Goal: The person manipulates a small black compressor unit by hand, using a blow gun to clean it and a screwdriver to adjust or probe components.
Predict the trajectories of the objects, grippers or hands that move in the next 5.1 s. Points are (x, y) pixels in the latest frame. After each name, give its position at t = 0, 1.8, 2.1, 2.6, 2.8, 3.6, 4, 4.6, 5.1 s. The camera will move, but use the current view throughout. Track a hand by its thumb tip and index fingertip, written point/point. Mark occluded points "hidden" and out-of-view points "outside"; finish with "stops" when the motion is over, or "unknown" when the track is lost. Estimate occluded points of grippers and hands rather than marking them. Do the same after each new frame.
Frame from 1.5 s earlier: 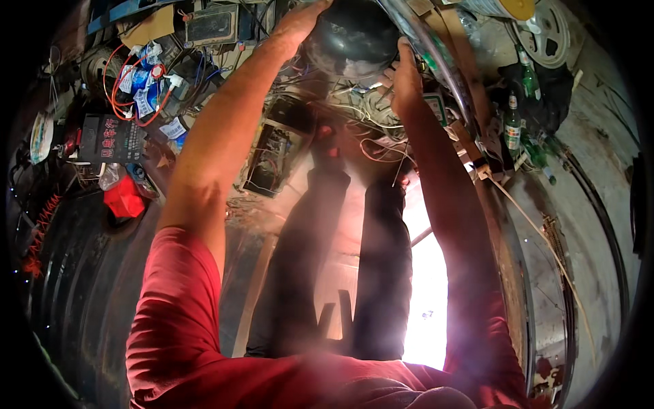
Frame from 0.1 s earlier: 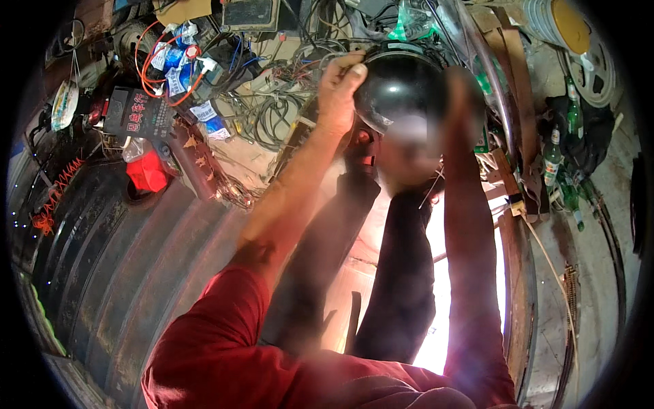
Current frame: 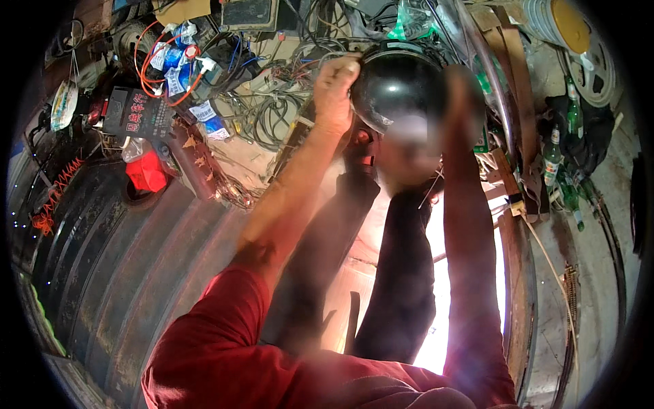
small black compressor unit: (400, 90) (389, 143) (390, 227) (370, 380) (359, 392) outside (399, 401) outside outside
left hand: (352, 67)/(352, 62) (344, 101)/(354, 98) (344, 179)/(354, 160) (345, 352)/(358, 319) (341, 376)/(353, 349) outside/(420, 400) (424, 399)/(430, 388) outside/(458, 399) (449, 399)/(461, 390)
right hand: (452, 71)/(441, 66) (453, 134)/(461, 123) (457, 227)/(469, 206) (419, 401)/(430, 383) outside/(412, 395) outside (408, 408)/(415, 401) outside outside

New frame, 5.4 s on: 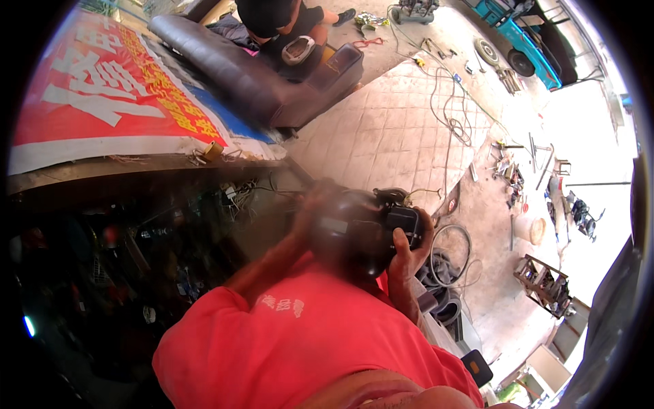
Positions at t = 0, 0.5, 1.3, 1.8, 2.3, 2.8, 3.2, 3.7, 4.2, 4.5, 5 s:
small black compressor unit: (357, 231) (406, 212) (434, 143) (489, 136) (494, 131) (450, 102) (437, 89) (478, 67) (484, 54) stops
left hand: (332, 203)/(333, 182) (381, 173)/(380, 159) (406, 109)/(397, 100) (472, 103)/(457, 95) (477, 98)/(468, 94) (424, 90)/(416, 87) (411, 87)/(407, 83) (460, 52)/(456, 51) (476, 35)/(476, 40) (473, 45)/(471, 44) (470, 44)/(472, 47)
right hand: (397, 232)/(419, 209) (452, 216)/(451, 198) (479, 143)/(468, 140) (524, 134)/(516, 131) (524, 131)/(516, 126) (473, 93)/(467, 90) (456, 75)/(452, 71) (495, 66)/(493, 63) (500, 61)/(500, 60) (502, 55)/(500, 55) (496, 56)/(495, 56)

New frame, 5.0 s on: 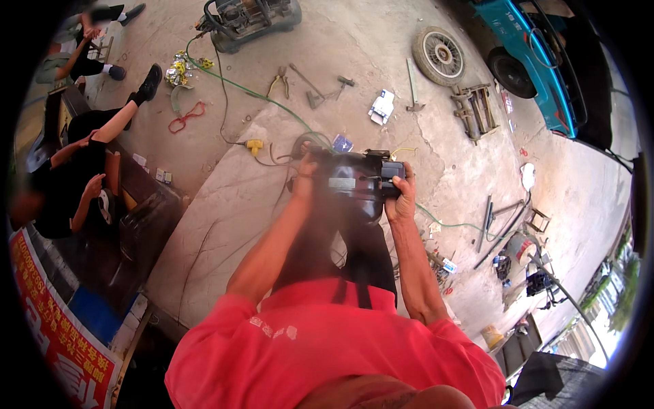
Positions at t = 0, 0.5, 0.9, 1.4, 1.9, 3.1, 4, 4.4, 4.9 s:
small black compressor unit: (352, 185) (349, 144) (352, 126) (355, 119) (352, 114) (354, 110) (361, 99) (356, 96) (356, 96)
left hand: (312, 154)/(326, 148) (322, 136)/(321, 132) (326, 129)/(329, 127) (329, 117)/(333, 120) (325, 110)/(334, 113) (330, 108)/(343, 107) (341, 110)/(349, 115) (345, 122)/(348, 126) (397, 177)/(397, 181)
right hand: (395, 179)/(404, 162) (381, 131)/(383, 123) (374, 110)/(373, 105) (372, 105)/(373, 105) (368, 99)/(366, 103) (368, 97)/(368, 105) (376, 83)/(383, 89) (394, 119)/(394, 119) (404, 199)/(398, 200)

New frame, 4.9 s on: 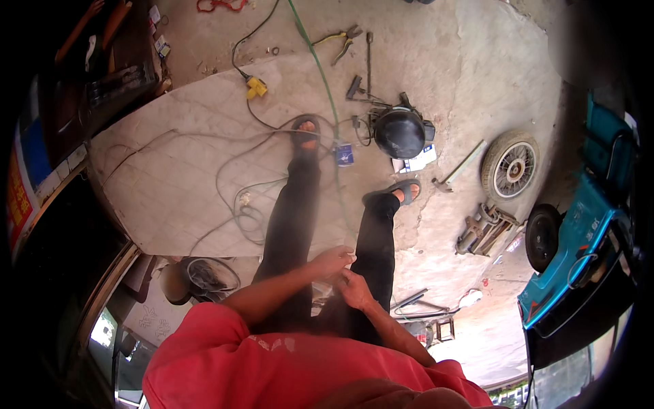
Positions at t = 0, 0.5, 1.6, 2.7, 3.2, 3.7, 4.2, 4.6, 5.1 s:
short bent metal tube: hidden hidden hidden hidden (380, 293) (366, 302) (369, 296) (387, 297) hidden
left hand: (352, 255)/(352, 252) (350, 253)/(347, 256) (342, 251)/(340, 250) (388, 288)/(386, 281) (371, 291)/(369, 289) (358, 297)/(358, 303) (354, 293)/(358, 296) (368, 294)/(371, 295) (383, 301)/(384, 295)
right hand: (338, 281)/(334, 274) (345, 294)/(342, 282) (357, 289)/(357, 282) (381, 305)/(384, 296) (386, 297)/(385, 295) (369, 305)/(372, 299) (378, 304)/(382, 300) (390, 306)/(395, 300) (388, 322)/(388, 314)

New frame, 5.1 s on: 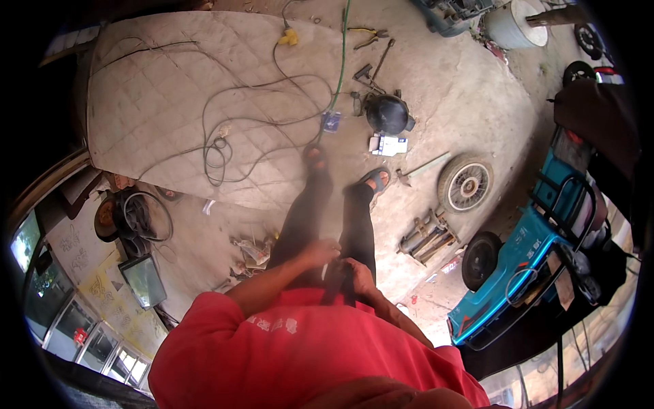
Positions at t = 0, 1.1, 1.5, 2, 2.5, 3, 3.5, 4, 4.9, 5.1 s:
short bent metal tube: hidden (365, 125) (361, 87) (359, 69) (359, 71) (360, 71) hidden hidden hidden hidden
left hand: (337, 251)/(338, 249) (365, 126)/(365, 114) (358, 92)/(360, 87) (361, 74)/(360, 72) stops
right hand: (340, 272)/(340, 265) (389, 136)/(389, 132) (389, 106)/(393, 96) (382, 105)/(388, 96) stops

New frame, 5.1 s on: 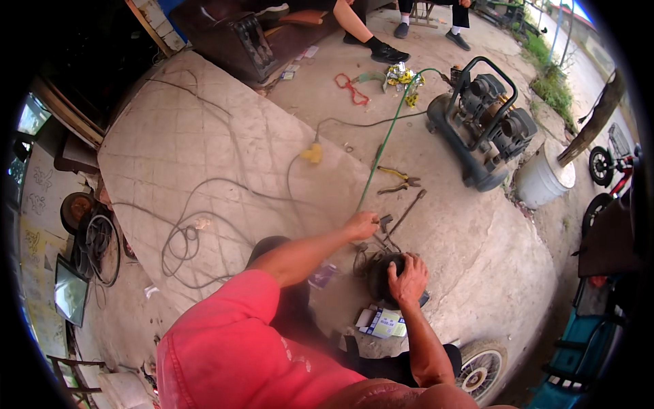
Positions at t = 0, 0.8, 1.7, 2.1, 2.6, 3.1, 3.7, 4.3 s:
left hand: (377, 227)/(375, 224) (377, 227)/(374, 224) (375, 230)/(375, 228) (358, 222)/(358, 223) (331, 230)/(333, 229) (330, 245)/(330, 241) (339, 247)/(337, 238) (366, 251)/(360, 243)

